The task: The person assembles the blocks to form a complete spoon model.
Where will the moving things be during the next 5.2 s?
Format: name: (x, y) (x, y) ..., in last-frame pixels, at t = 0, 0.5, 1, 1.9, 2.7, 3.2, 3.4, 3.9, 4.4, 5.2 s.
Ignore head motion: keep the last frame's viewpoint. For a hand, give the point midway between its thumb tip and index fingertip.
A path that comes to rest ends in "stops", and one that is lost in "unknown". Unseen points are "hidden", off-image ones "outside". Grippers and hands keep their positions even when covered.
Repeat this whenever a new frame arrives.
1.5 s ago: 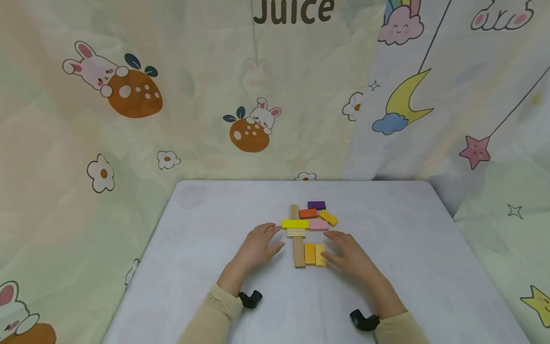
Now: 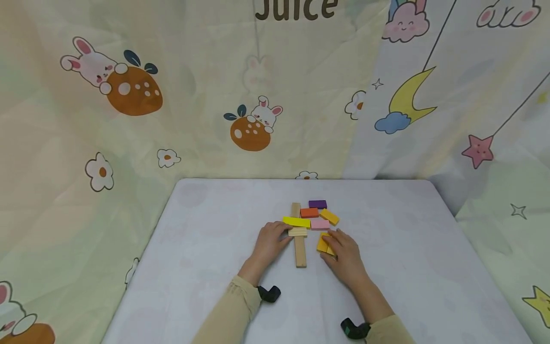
long natural wood block: (300, 251) (300, 251) (299, 252) (299, 254) (286, 259) (280, 257) stops
short pale striped wood block: (297, 231) (291, 232) (277, 234) stops
left hand: (294, 234) (288, 234) (274, 235) (275, 236) (274, 236) (274, 236) (274, 236) (274, 236) (275, 235) (278, 239)
right hand: (324, 247) (311, 257) (301, 262) (298, 259) (287, 263) (279, 263) (279, 263) (278, 261) (278, 261) (300, 243)

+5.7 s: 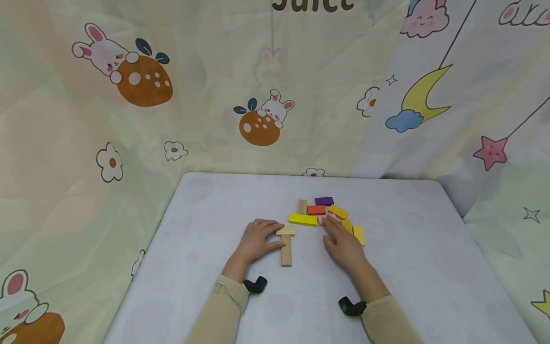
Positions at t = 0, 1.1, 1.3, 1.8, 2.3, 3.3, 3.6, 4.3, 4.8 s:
pink block: (323, 221) (324, 232) (324, 232) (309, 245) (288, 270) (285, 277) stops
right hand: (325, 229) (325, 233) (325, 233) (309, 245) (287, 271) (285, 280) stops

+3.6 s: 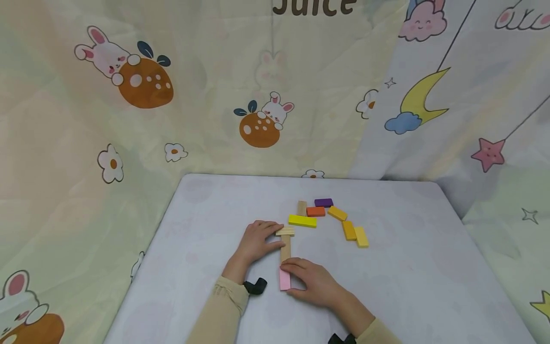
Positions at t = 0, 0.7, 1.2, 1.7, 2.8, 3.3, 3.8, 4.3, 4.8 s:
red-orange block: (315, 211) (315, 211) (315, 211) (315, 211) (316, 213) (315, 216) (316, 216) (318, 218) (316, 225)
right hand: (284, 282) (284, 282) (285, 282) (310, 240) (323, 217) (321, 217) (316, 216) (317, 217) (315, 227)

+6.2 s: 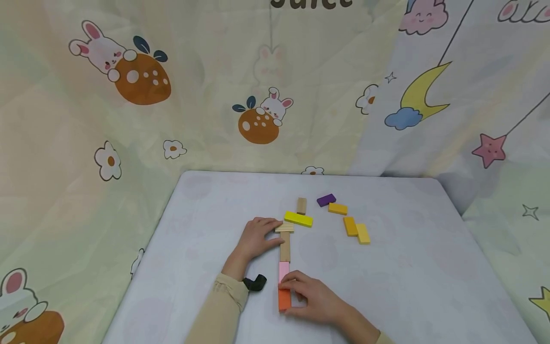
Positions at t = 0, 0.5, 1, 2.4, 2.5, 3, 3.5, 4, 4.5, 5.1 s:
long bright yellow block: (298, 219) (298, 219) (298, 219) (298, 219) (298, 219) (298, 218) (289, 216) (286, 218) stops
right hand: (283, 304) (281, 307) (279, 307) (308, 222) (307, 222) (307, 220) (299, 216) (295, 218) (299, 226) (287, 271)

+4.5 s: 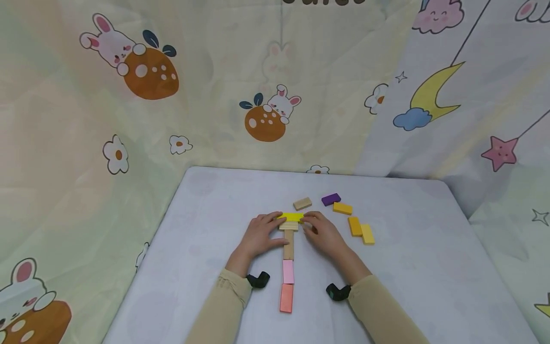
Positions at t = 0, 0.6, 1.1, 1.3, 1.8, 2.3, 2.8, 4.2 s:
right hand: (304, 225) (291, 270) (288, 280) (288, 280) (285, 306) (285, 305) (297, 259) (304, 199)

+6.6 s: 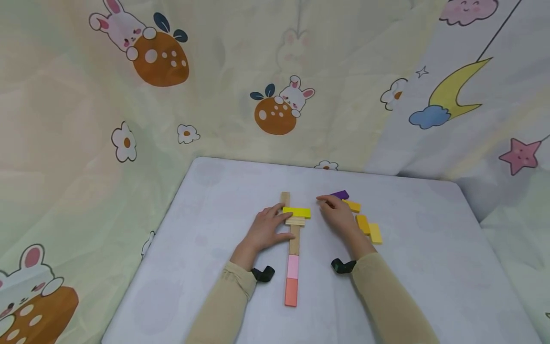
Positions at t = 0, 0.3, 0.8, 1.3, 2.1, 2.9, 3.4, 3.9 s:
purple block: (340, 195) (340, 195) (341, 195) (334, 197) (321, 196) (308, 200) stops
amber block: (352, 205) (363, 205) (373, 206) (368, 206) stops
right hand: (322, 201) (337, 202) (345, 195) (338, 196) (325, 197) (312, 201) (313, 203) (337, 215)

